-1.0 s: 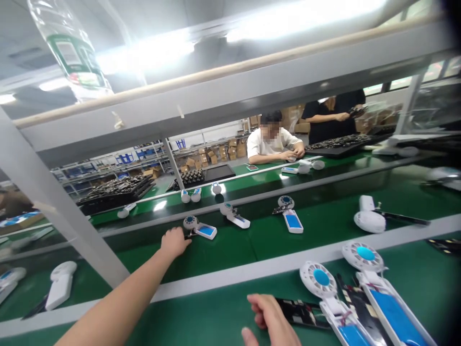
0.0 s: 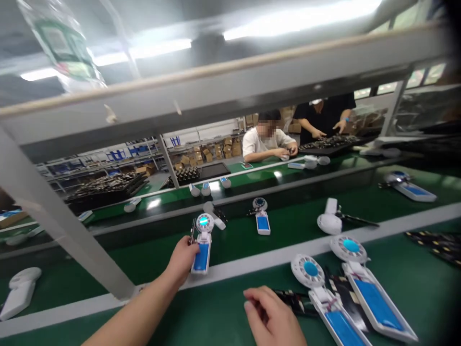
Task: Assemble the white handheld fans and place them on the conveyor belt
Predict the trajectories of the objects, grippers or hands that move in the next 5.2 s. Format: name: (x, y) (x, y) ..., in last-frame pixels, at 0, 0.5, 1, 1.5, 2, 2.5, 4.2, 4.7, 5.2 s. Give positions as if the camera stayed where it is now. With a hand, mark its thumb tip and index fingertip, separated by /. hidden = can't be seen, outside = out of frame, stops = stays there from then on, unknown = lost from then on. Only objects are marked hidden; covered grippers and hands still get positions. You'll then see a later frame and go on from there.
white handheld fan with blue battery: (203, 244) (236, 320) (240, 322) (238, 326) (236, 325) (235, 321) (201, 221) (205, 217) (205, 217)
white handheld fan with blue battery: (330, 218) (330, 218) (330, 218) (330, 218) (330, 218) (330, 218) (330, 218) (217, 249) (225, 339)
left hand: (201, 244)/(201, 243) (220, 335)/(223, 324) (229, 338)/(231, 335) (226, 326)/(230, 328) (224, 318)/(228, 302) (226, 328)/(236, 308) (196, 230)/(186, 219) (209, 234)/(203, 232) (222, 302)/(227, 277)
right hand: (248, 301)/(241, 300) (249, 309)/(248, 322) (247, 313)/(239, 319) (247, 323)/(239, 326) (245, 320)/(241, 330) (242, 325)/(236, 333) (238, 331)/(232, 308) (259, 308)/(253, 298) (254, 336)/(232, 339)

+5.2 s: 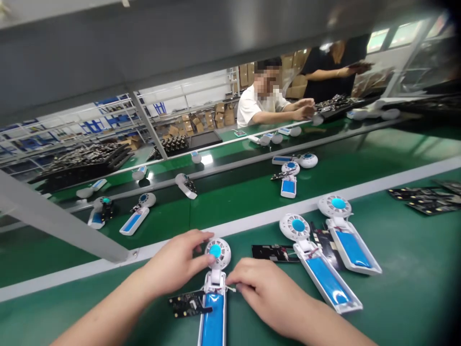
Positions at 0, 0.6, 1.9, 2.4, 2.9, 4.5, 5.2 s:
white handheld fan with blue battery: (215, 288) (212, 285) (220, 280) (229, 272) (232, 269) (159, 215) (159, 215)
white handheld fan with blue battery: (290, 180) (290, 180) (290, 180) (290, 180) (290, 180) (234, 193) (230, 274)
left hand: (212, 259)/(217, 238) (205, 306)/(208, 290) (220, 285)/(220, 270) (215, 293)/(231, 265) (214, 297)/(229, 263) (234, 197)/(230, 189) (201, 252)/(217, 233)
right hand: (242, 282)/(221, 287) (224, 291)/(215, 296) (227, 286)/(229, 301) (232, 285)/(230, 300) (228, 287)/(225, 301) unknown

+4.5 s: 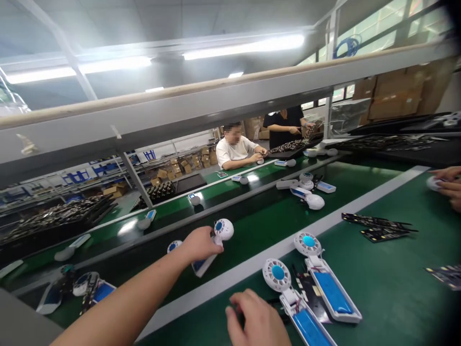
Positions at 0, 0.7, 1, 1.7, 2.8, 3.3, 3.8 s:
white handheld fan with blue battery: (213, 246) outside outside outside outside hidden hidden
white handheld fan with blue battery: (318, 184) (318, 184) (318, 184) (318, 184) (318, 184) (318, 184) (267, 205)
left hand: (218, 246)/(214, 238) (183, 329)/(200, 296) (196, 327)/(200, 332) outside outside (186, 239)/(187, 229) (256, 209)/(253, 204)

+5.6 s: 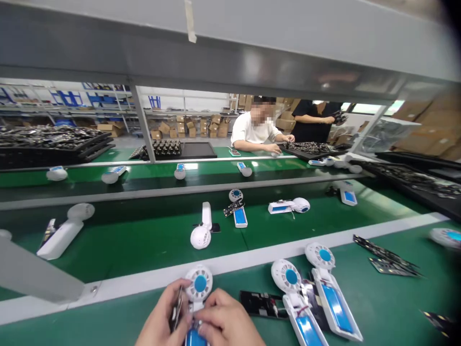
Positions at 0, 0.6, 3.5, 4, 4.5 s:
white handheld fan with blue battery: (196, 308) (197, 308) (165, 245) stops
white handheld fan with blue battery: (202, 228) (202, 228) (167, 326) (194, 320) (191, 321)
right hand: (202, 331)/(188, 323) (207, 318)/(199, 331) unknown

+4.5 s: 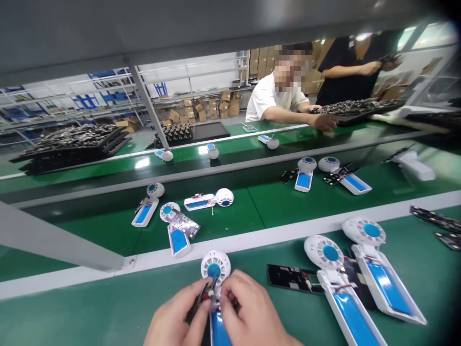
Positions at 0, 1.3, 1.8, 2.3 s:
white handheld fan with blue battery: (217, 296) (229, 288) (219, 179) (219, 179)
white handheld fan with blue battery: (210, 200) (210, 200) (167, 209) (207, 286)
left hand: (207, 303)/(213, 286) (211, 317)/(230, 301) (191, 195)/(189, 188) (221, 253)/(213, 264)
right hand: (228, 295)/(224, 305) (229, 303)/(228, 314) unknown

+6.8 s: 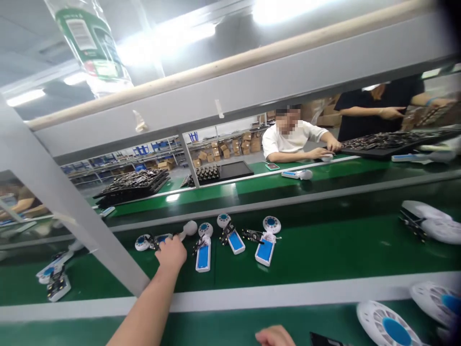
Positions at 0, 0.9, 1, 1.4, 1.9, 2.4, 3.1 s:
white handheld fan with blue battery: (183, 235) (186, 246) (205, 275) outside outside outside outside
left hand: (185, 236)/(179, 232) (186, 257)/(183, 259) (201, 289)/(201, 292) outside outside/(224, 338) outside outside

